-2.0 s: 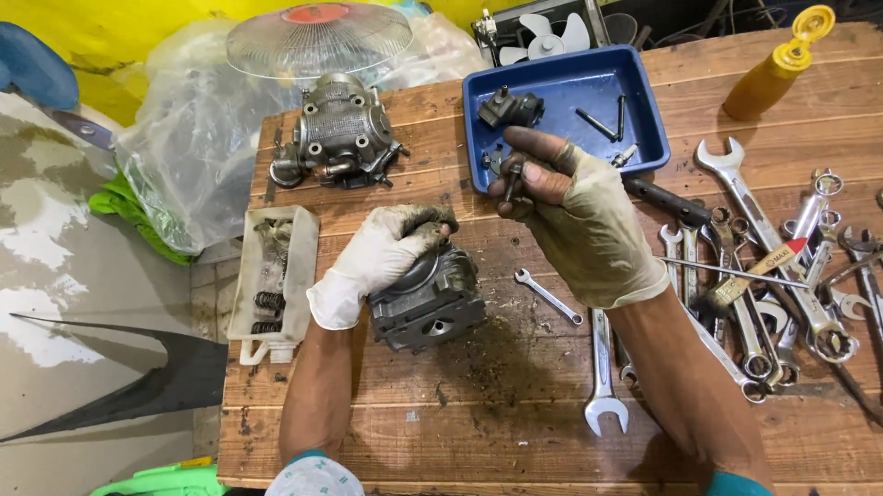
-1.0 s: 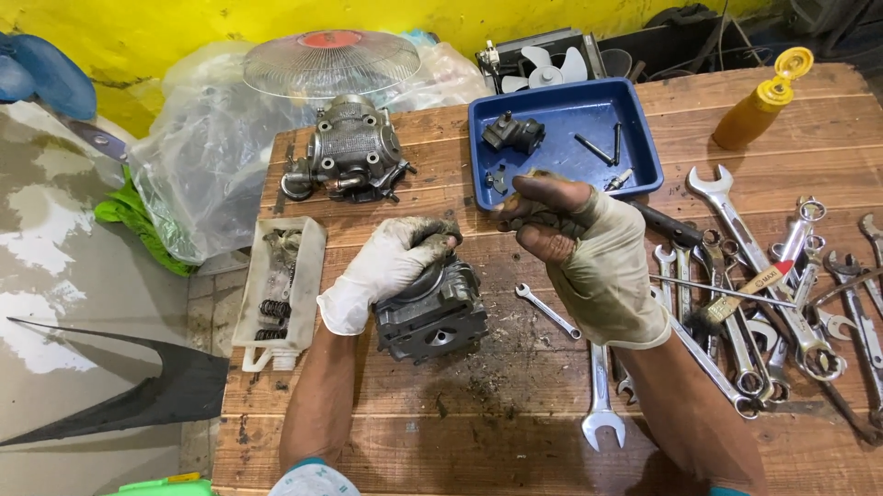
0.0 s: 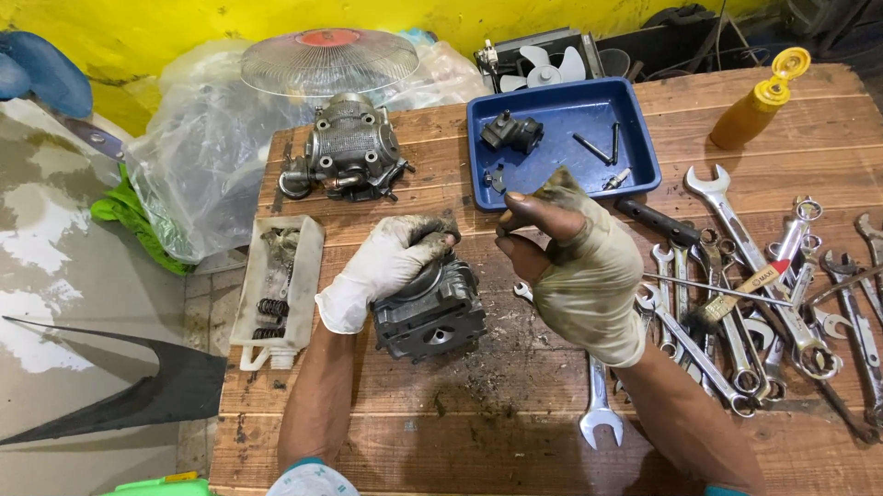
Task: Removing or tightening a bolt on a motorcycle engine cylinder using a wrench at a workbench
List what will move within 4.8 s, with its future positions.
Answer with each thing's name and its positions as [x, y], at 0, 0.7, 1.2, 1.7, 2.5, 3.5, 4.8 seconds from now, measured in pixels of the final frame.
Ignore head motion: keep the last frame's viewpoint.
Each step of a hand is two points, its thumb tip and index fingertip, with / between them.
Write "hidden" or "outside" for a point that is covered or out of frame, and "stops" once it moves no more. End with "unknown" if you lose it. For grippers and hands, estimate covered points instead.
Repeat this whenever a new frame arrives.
small dark bolt: [508, 227] [514, 237] [514, 236] [514, 234] [485, 243] [468, 241] [468, 237]
left hand: [454, 239]/[455, 243] [453, 238]/[452, 248] [453, 238]/[452, 248] [453, 238]/[453, 244] [461, 245]/[473, 216] [451, 244]/[453, 231] [451, 245]/[453, 227]
right hand: [501, 233]/[514, 201] [518, 231]/[521, 209] [514, 232]/[518, 206] [510, 229]/[515, 201] [490, 242]/[500, 197] [480, 241]/[483, 203] [483, 237]/[486, 205]

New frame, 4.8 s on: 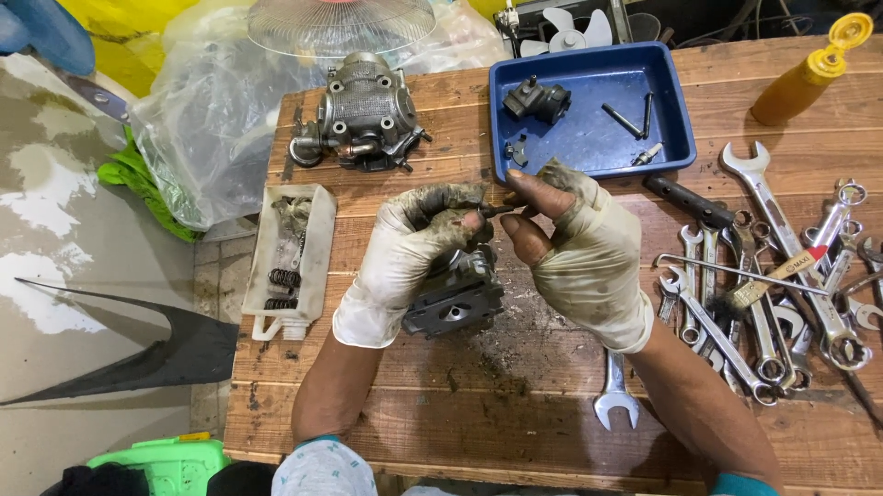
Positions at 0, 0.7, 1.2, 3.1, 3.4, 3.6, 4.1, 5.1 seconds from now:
grey finned engine cylinder head: [451, 288] [451, 288] [451, 288] [451, 288] [451, 288] [442, 280] [442, 279] [441, 266]
small dark bolt: [498, 209] [497, 212] [493, 211] [567, 142] [534, 155] [534, 155] [534, 155] hidden
left hand: [476, 218]/[478, 199] [485, 219]/[491, 198] [478, 222]/[474, 203] [432, 219]/[452, 203] [448, 263]/[478, 221] [452, 282]/[480, 228] [452, 253]/[449, 215] [460, 328]/[391, 249]
right hand: [511, 210]/[517, 175] [521, 205]/[528, 178] [523, 212]/[523, 173] [580, 138]/[581, 121] [547, 186]/[548, 157] [502, 241]/[500, 215] [437, 275]/[465, 223] [507, 215]/[505, 199]

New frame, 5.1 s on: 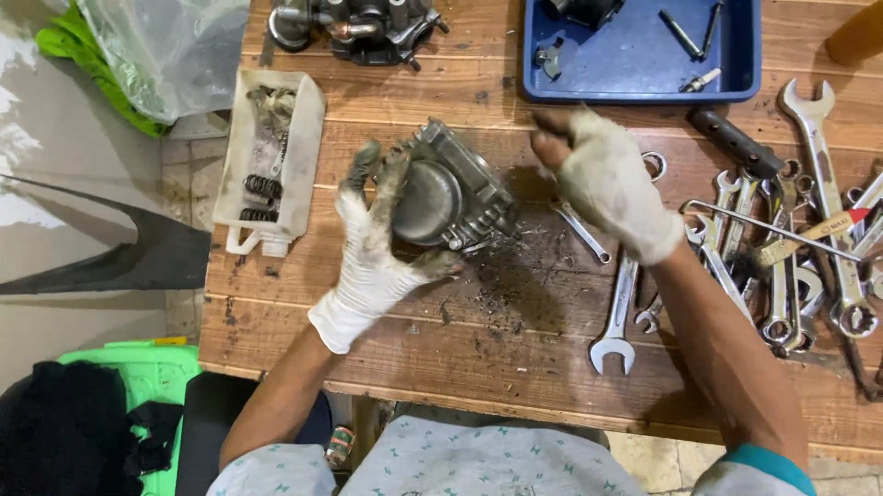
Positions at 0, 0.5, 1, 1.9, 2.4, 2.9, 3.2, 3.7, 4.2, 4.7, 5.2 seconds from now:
grey finned engine cylinder head: [447, 190] [457, 193] [467, 187] [480, 194] stops
small silver combination wrench: [582, 231] [572, 222] [585, 219] [520, 267] [522, 263] [529, 236] [535, 224] [523, 278] [490, 282] [477, 270] [532, 228]
left hand: [464, 263]/[393, 162] [476, 246]/[443, 161] [502, 242]/[464, 143] [488, 241]/[515, 143] [489, 252]/[514, 147] [480, 228]/[514, 147] [470, 222]/[515, 147] [474, 223]/[513, 149] [463, 215]/[514, 145] stops
right hand: [536, 136]/[533, 116] [586, 236]/[594, 240] [598, 232]/[582, 226] [531, 286]/[521, 258] [532, 280]/[520, 246] [554, 258]/[530, 233] [549, 217]/[535, 205] [524, 296]/[523, 264] [486, 286]/[497, 262] [471, 271]/[485, 260] [536, 231]/[540, 224]

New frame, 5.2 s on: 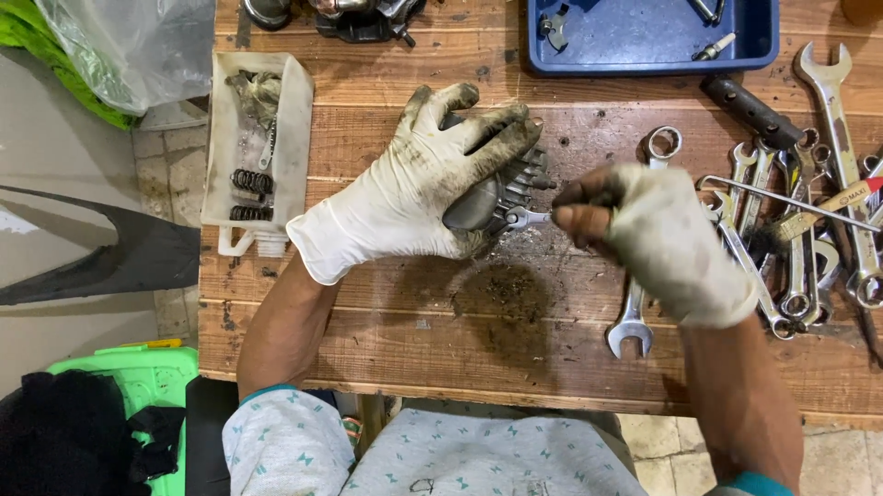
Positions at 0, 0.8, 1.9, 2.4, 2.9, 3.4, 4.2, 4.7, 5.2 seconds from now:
small silver combination wrench: [555, 216] [531, 276] [556, 232] [562, 268] [503, 276] [487, 262] [582, 229] [529, 264] [502, 266]
left hand: [479, 203]/[532, 131] [479, 218]/[531, 130] [479, 205]/[532, 129] [485, 215]/[531, 131] [480, 211]/[531, 132] [483, 209]/[531, 130] [486, 234]/[534, 128] [491, 230]/[533, 136] [494, 208]/[533, 135]
right hand: [556, 219]/[559, 211] [530, 287]/[534, 277] [564, 240]/[552, 257] [561, 277]/[552, 269] [502, 277]/[502, 268] [483, 264]/[492, 258] [635, 223]/[593, 225] [538, 277]/[537, 262] [502, 274]/[496, 261]

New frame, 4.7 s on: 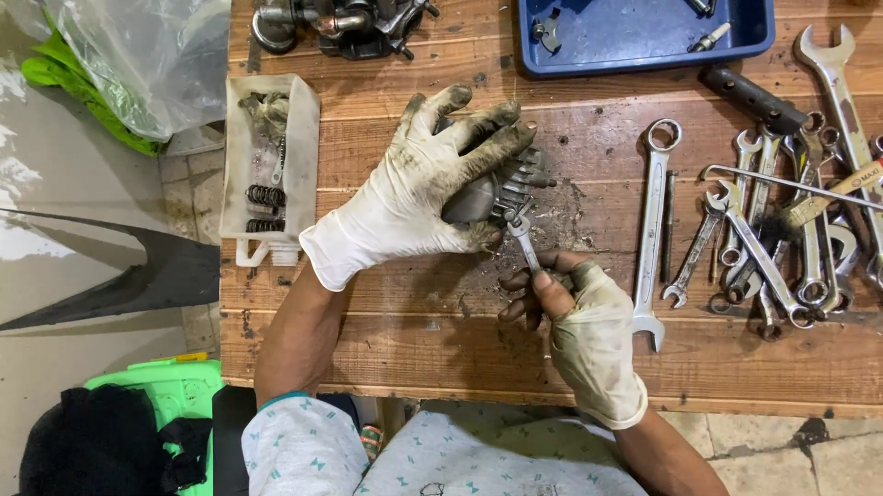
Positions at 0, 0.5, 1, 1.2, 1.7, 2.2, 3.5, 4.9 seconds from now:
small silver combination wrench: [531, 260] [505, 264] [511, 267] [528, 260] [555, 236] [586, 190] [501, 262] [509, 268]
left hand: [490, 229]/[525, 135] [492, 207]/[525, 134] [493, 217]/[525, 135] [494, 217]/[524, 134] [494, 226]/[523, 134] [489, 228]/[521, 135] [501, 219]/[522, 131] [494, 240]/[517, 136]
right hand: [540, 273]/[539, 259] [505, 271]/[500, 260] [511, 270]/[499, 267] [531, 268]/[524, 257] [561, 246]/[548, 235] [600, 207]/[583, 189] [500, 266]/[497, 256] [510, 273]/[510, 263]

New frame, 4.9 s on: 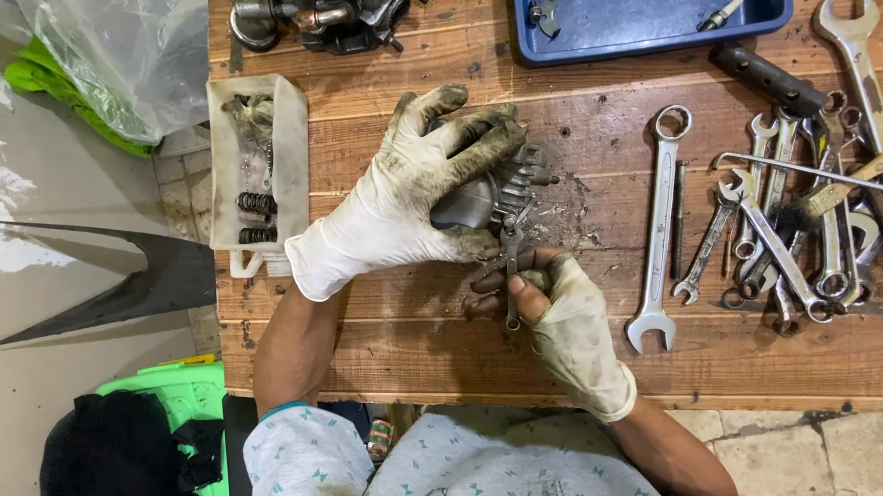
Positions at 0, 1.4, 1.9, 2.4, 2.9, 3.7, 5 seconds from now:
small silver combination wrench: [512, 273] [554, 211] [548, 275] [515, 274] [496, 266] [593, 211] [507, 268]
left hand: [495, 247]/[515, 137] [491, 218]/[517, 137] [489, 225]/[517, 137] [493, 233]/[520, 135] [490, 222]/[517, 135] stops
right hand: [514, 278]/[513, 267] [571, 210]/[549, 205] [551, 284]/[553, 267] [516, 277]/[519, 268] [495, 270]/[497, 256] [603, 220]/[580, 209] [509, 271]/[509, 253]

